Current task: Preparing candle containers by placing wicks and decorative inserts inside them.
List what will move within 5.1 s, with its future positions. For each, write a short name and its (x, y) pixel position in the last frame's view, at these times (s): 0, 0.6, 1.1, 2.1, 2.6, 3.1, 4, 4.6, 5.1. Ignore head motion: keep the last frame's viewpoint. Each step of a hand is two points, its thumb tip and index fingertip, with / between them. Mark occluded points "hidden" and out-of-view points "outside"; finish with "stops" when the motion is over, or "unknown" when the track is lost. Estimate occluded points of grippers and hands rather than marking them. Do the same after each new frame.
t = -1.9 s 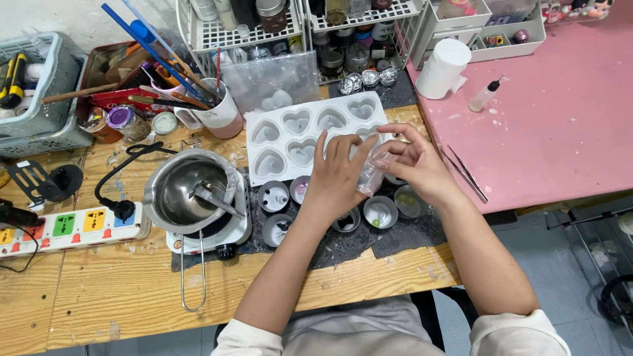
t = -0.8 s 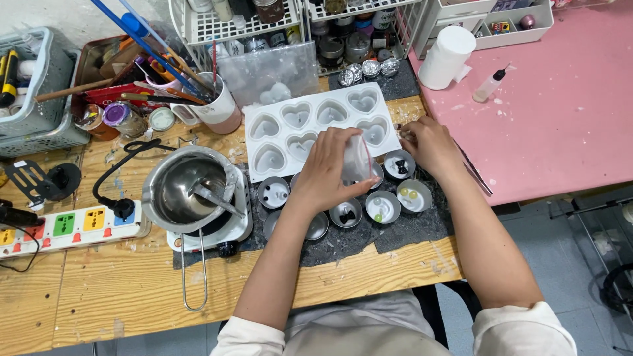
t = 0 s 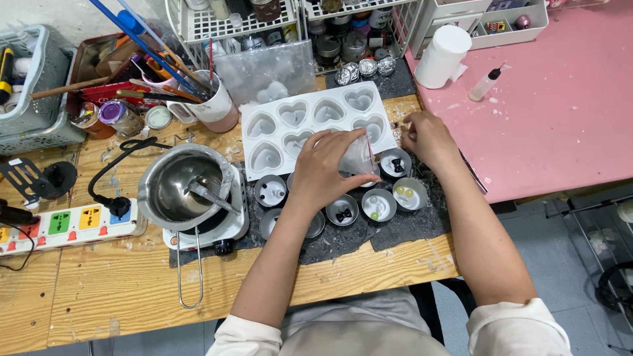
left hand: (379, 182)/(363, 129) (378, 177)/(357, 125) (383, 182)/(364, 129) (369, 165)/(353, 125) (370, 165)/(353, 125) (370, 166)/(355, 125) stops
right hand: (404, 135)/(407, 125) (403, 123)/(407, 117) (381, 142)/(384, 132) (400, 140)/(394, 125) (401, 147)/(394, 134) (406, 142)/(404, 135) (425, 140)/(417, 129) (382, 147)/(384, 138) (426, 136)/(424, 133)

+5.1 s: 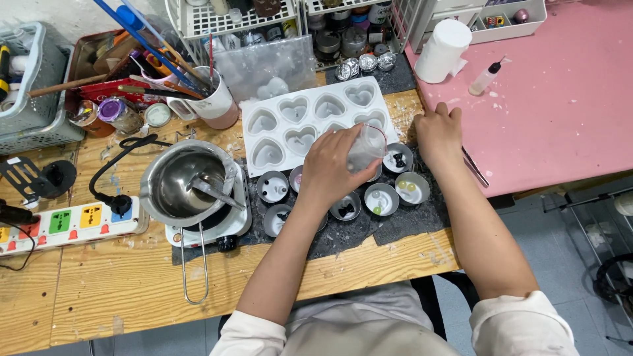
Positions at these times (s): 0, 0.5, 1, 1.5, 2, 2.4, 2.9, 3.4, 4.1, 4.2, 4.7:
small clear zip bag: (367, 146) (365, 145) (366, 143) (366, 153) (366, 153) (365, 152) (436, 94) (429, 99) (422, 97) stops
left hand: (378, 161)/(361, 125) (376, 159)/(357, 123) (376, 161)/(358, 121) (362, 144)/(361, 137) (362, 143)/(362, 138) (364, 142)/(363, 136) (339, 176)/(336, 156) (350, 232)/(347, 178) (328, 241)/(323, 224) (335, 245)/(330, 231) (356, 254)/(339, 228)
right hand: (427, 131)/(425, 128) (403, 121)/(404, 110) (380, 154)/(379, 129) (385, 143)/(382, 138) (378, 147)/(379, 146) (377, 144)/(376, 142) (454, 89)/(455, 89) (444, 101)/(451, 80) (336, 222)/(353, 189) (336, 220)/(354, 188) (344, 209)/(359, 190)

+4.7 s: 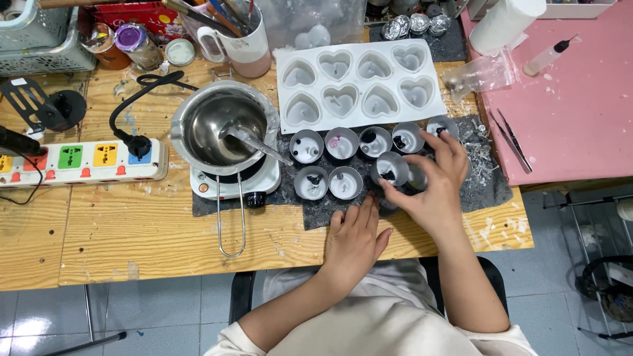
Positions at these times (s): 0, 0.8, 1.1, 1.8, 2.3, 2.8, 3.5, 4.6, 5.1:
tealight cup with black bow: (390, 170) hidden hidden (378, 179) stops
left hand: (388, 232)/(372, 204) (345, 229)/(337, 209) (345, 231)/(338, 211) (356, 203)/(351, 186) (338, 122)/(329, 88) (343, 120)/(334, 79) (338, 133)/(331, 89) (332, 105)/(325, 96) (286, 81)/(271, 81)
right hand: (385, 184)/(404, 165) (335, 205)/(356, 170) (343, 195)/(361, 169) (404, 144)/(410, 126) (392, 125)/(381, 113) (390, 115)/(375, 103) (394, 113)/(375, 101) (428, 81)/(435, 83) (428, 80)/(432, 80)

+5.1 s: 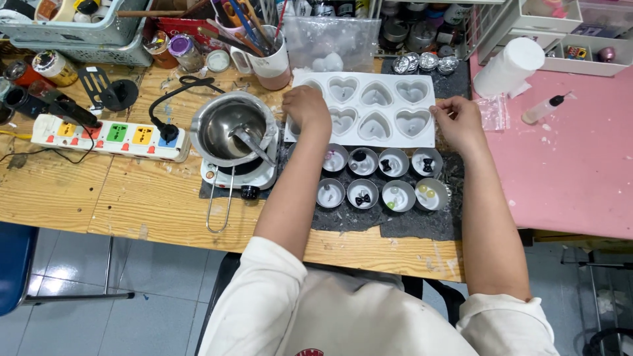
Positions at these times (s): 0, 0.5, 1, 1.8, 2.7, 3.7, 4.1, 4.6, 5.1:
white silicone heart mold tray: (360, 109) (362, 108) (376, 104) stops
left hand: (303, 94)/(289, 92) (297, 83)/(292, 83) (302, 79)/(301, 77) (309, 96)/(307, 94) (345, 137)/(331, 115) (353, 180)/(352, 156) (390, 167)/(401, 148) (399, 161)/(413, 131) (393, 187)/(398, 153)
right hand: (433, 108)/(438, 109) (437, 106)/(440, 107) (453, 106)/(457, 107) (451, 119)/(458, 119) (424, 141)/(436, 115) (452, 154)/(457, 139) (413, 168)/(446, 150) (416, 178)/(444, 157) (430, 192)/(457, 158)

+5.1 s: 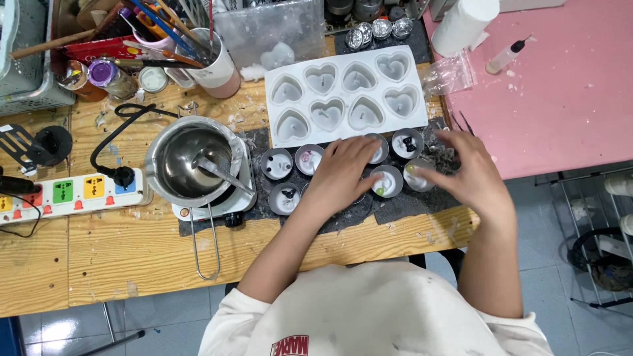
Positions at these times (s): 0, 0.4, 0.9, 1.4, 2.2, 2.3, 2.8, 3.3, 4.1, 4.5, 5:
tealight cup with pink insert: (310, 159) (310, 159) (310, 159) (310, 159) (310, 159) (310, 159) (310, 159) (322, 151) (391, 205) (399, 208) (409, 208)
tealight cup with pale insert: (317, 195) (317, 195) (317, 195) (317, 195) (317, 195) (317, 195) (317, 195) (317, 195) (318, 169) (319, 157) (312, 160)
left hand: (380, 178)/(377, 141) (389, 201)/(390, 159) (385, 202)/(400, 159) (353, 209)/(346, 168) (333, 201)/(315, 166) (333, 191)/(312, 157) (316, 205)/(297, 174) (320, 216)/(301, 183) (328, 187)/(310, 143) (325, 176)/(311, 135) (358, 202)/(332, 170)
right hand: (418, 174)/(439, 133) (420, 196)/(431, 161) (411, 198)/(436, 154) (380, 167)/(395, 137) (351, 162)/(365, 135) (340, 165)/(363, 142) (319, 176)/(329, 140) (317, 169)/(325, 133) (391, 227)/(395, 187) (399, 229)/(403, 193) (407, 228)/(414, 190)

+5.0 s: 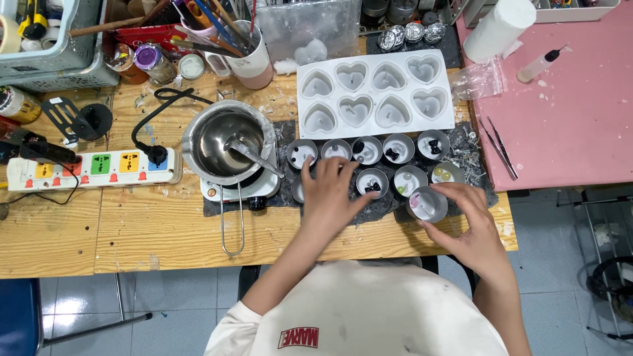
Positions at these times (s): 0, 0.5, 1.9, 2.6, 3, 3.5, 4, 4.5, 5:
tealight cup with pink insert: (427, 205) (424, 206) (420, 195) (442, 194) (476, 197) (482, 180) (432, 144) stops
tealight cup with black bow: (372, 184) (358, 185) hidden hidden (340, 181) stops
tealight cup with black bow: (398, 149) (398, 149) (398, 136) (376, 182) (377, 185) (378, 188) (378, 188) (378, 188) hidden
tealight cup with black bow: (433, 144) (433, 144) (433, 144) (433, 144) (439, 143) (427, 130) (404, 145) (402, 145) (398, 144)
left hand: (376, 197)/(353, 164) (366, 202)/(346, 171) (411, 146)/(388, 132) (394, 196)/(386, 156) (440, 159)/(422, 134) (435, 144)/(409, 126) (407, 162)/(393, 135) (411, 159)/(399, 129) (405, 201)/(411, 164)
right hand: (424, 225)/(434, 188) (421, 226)/(430, 190) (413, 213)/(431, 183) (435, 211)/(457, 183) (465, 212)/(496, 186) (469, 196)/(499, 171) (424, 159)/(442, 127) (455, 173)/(455, 167) (454, 170)/(454, 161)

